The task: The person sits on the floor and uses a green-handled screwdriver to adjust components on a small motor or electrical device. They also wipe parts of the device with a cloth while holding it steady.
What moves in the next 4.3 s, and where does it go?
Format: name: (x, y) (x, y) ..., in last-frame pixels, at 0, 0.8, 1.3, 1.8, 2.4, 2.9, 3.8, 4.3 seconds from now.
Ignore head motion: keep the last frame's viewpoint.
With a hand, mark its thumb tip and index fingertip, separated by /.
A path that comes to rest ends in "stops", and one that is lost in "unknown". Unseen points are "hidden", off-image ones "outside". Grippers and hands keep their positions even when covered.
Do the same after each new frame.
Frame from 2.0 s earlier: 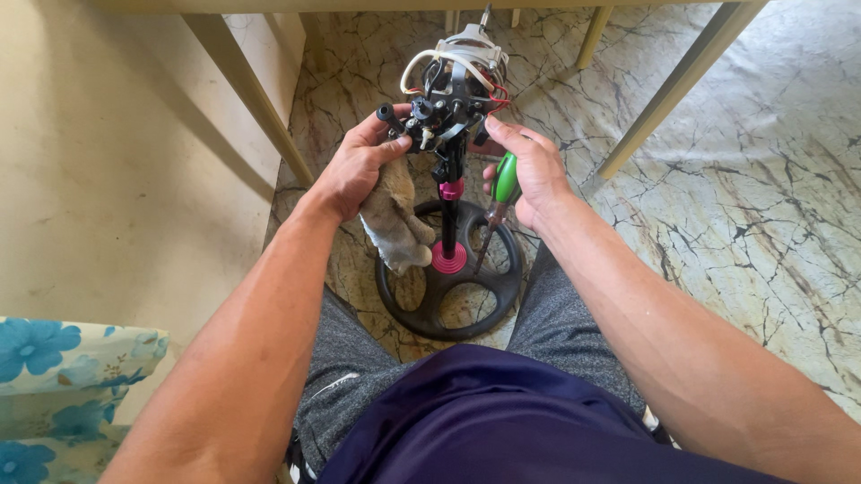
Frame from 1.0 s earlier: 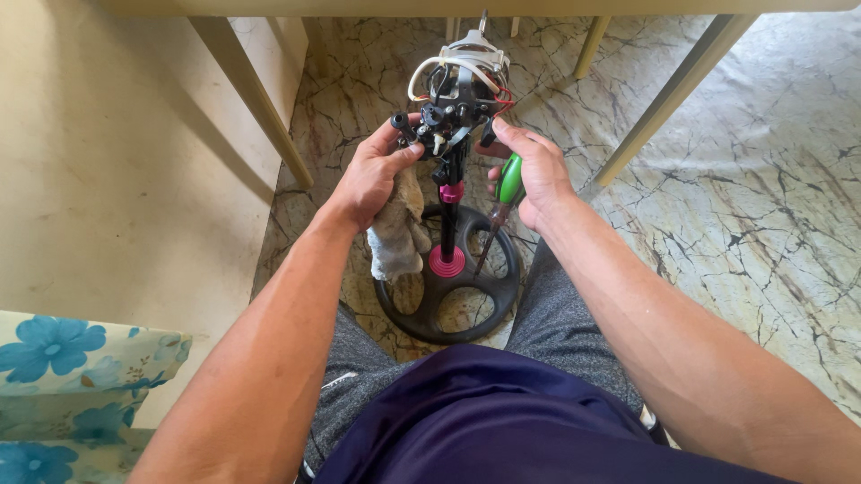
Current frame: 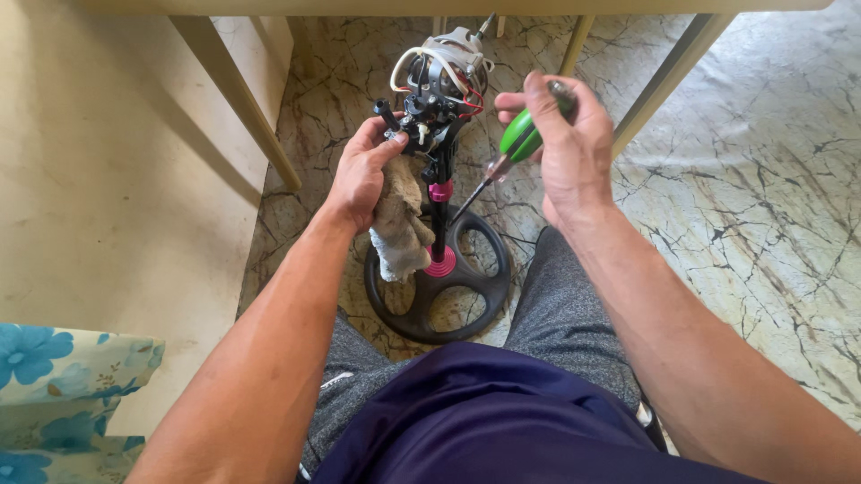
green-handled screwdriver: (511, 151) (461, 219) (444, 149) (447, 136) (453, 188) (439, 216) (476, 212) (462, 183)
gray cleaning cloth: (400, 218) (399, 227) (404, 190) (405, 178) (407, 189) (394, 192) (383, 229) (409, 165)
left hand: (402, 135)/(406, 117) (346, 142)/(358, 142) (385, 160)/(384, 166) (385, 146)/(387, 162) (381, 155)/(381, 177) (389, 157)/(379, 139) (319, 182)/(347, 183) (400, 132)/(416, 125)
right hand: (540, 80)/(533, 88) (421, 192)/(418, 184) (418, 161)/(415, 154) (422, 150)/(420, 150) (426, 159)/(427, 151) (407, 169)/(406, 160) (451, 152)/(452, 158) (434, 127)/(441, 113)

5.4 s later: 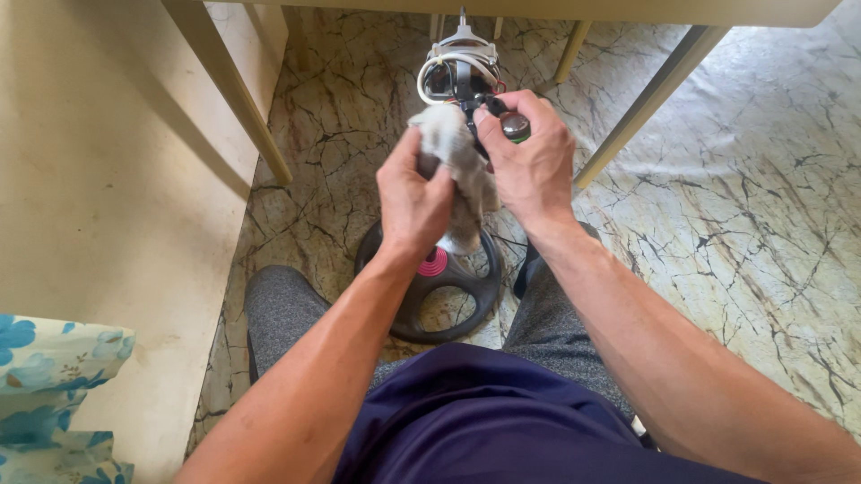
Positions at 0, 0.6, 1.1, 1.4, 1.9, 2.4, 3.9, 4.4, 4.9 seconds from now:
green-handled screwdriver: (515, 129) (542, 122) (523, 123) (518, 119) (513, 116) (493, 114) (492, 114) (507, 196) (513, 197)
gray cleaning cloth: (455, 164) (438, 111) (441, 112) (437, 108) (439, 105) (432, 94) (427, 86) (418, 125) (438, 109)
left hand: (444, 163)/(443, 134) (446, 157)/(450, 136) (447, 129)/(438, 134) (450, 130)/(454, 123) (457, 135)/(450, 131) (440, 133)/(441, 139) (445, 111)/(439, 107) (422, 131)/(438, 120) (438, 139)/(436, 151)
right hand: (475, 106)/(489, 101) (502, 102)/(507, 106) (483, 105)/(491, 102) (475, 103)/(499, 99) (467, 107)/(493, 84) (446, 114)/(479, 78) (438, 116)/(472, 79) (453, 118)/(471, 80) (463, 116)/(479, 81)

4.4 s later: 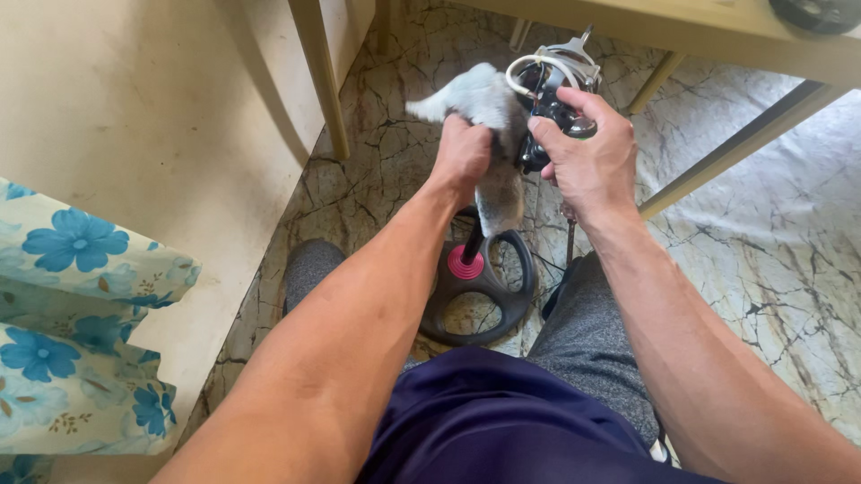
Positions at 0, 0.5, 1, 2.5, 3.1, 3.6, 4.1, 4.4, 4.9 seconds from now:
green-handled screwdriver: (570, 210) (575, 212) (579, 210) (600, 200) stops
gray cleaning cloth: (490, 126) (512, 115) (512, 100) (513, 118) (526, 115) (514, 121) (511, 123) (523, 117) (489, 132)
left hand: (493, 133)/(510, 125) (505, 144)/(500, 155) (518, 128)/(513, 125) (503, 153)/(493, 159) (519, 131)/(515, 132) (511, 129)/(515, 127) (503, 143)/(497, 152) (518, 120)/(512, 122) (471, 132)/(483, 131)
right hand: (535, 124)/(558, 91) (544, 123)/(565, 93) (552, 128)/(572, 94) (579, 134)/(585, 115) (571, 136)/(577, 119) stops

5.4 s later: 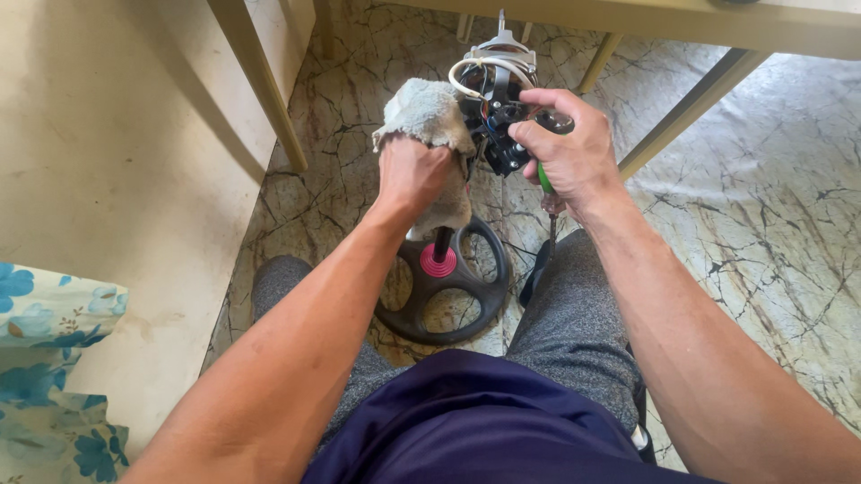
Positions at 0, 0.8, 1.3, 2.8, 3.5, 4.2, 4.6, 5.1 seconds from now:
green-handled screwdriver: (548, 187) (553, 186) (570, 150) (575, 123) (557, 137) stops
gray cleaning cloth: (433, 128) (445, 128) (439, 126) (439, 114) (450, 100) (438, 122) (438, 121) (449, 113)
left hand: (436, 149)/(426, 173) (447, 150)/(432, 160) (439, 155)/(428, 171) (452, 123)/(441, 127) (449, 124)/(445, 124) (432, 151)/(420, 162) (428, 149)/(419, 157) (443, 127)/(426, 139)
right hand: (516, 130)/(520, 100) (509, 133)/(532, 87) (551, 76)/(542, 67) (528, 68)/(516, 39) (528, 72)/(525, 61) (524, 73)/(524, 49) (526, 75)/(521, 50) (527, 76)/(525, 37)

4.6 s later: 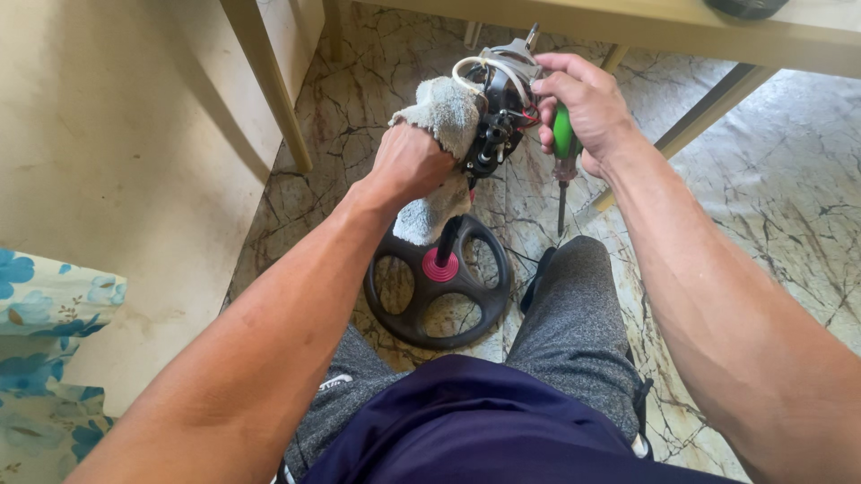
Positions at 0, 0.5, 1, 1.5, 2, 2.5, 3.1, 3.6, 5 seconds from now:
gray cleaning cloth: (447, 128) (457, 121) (460, 120) (456, 109) (447, 135) (446, 125) (460, 122) (462, 118) (428, 125)
left hand: (435, 155)/(426, 163) (451, 134)/(434, 145) (452, 128)/(454, 140) (455, 132)/(448, 142) (441, 157)/(446, 165) (439, 156)/(436, 161) (453, 140)/(445, 148) (460, 146)/(458, 150) (435, 157)/(431, 164)

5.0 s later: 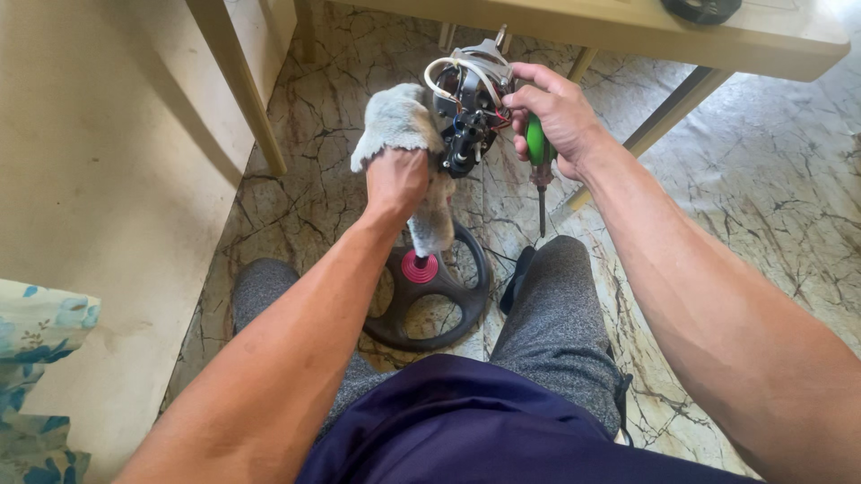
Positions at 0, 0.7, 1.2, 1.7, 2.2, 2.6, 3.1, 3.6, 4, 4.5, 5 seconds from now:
green-handled screwdriver: (538, 156) (541, 154) (537, 153) (536, 157) (531, 168) stops
gray cleaning cloth: (406, 132) (421, 127) (423, 127) (435, 134) (437, 125) (420, 131) (432, 122) (432, 126) (399, 150) (414, 119) (412, 113)
left hand: (414, 164)/(411, 170) (419, 165)/(415, 172) (417, 164)/(414, 173) (428, 163)/(423, 172) (432, 151)/(430, 162) (415, 154)/(418, 152) (442, 137)/(446, 128) (433, 140)/(441, 127) (399, 172)/(399, 179) (413, 150)/(414, 156) (409, 143)/(412, 151)
right hand: (510, 99)/(508, 69) (516, 94)/(508, 64) (515, 93)/(512, 55) (516, 100)/(510, 60) (510, 107)/(510, 64) (514, 110)/(509, 73) (511, 113)/(516, 71) stops

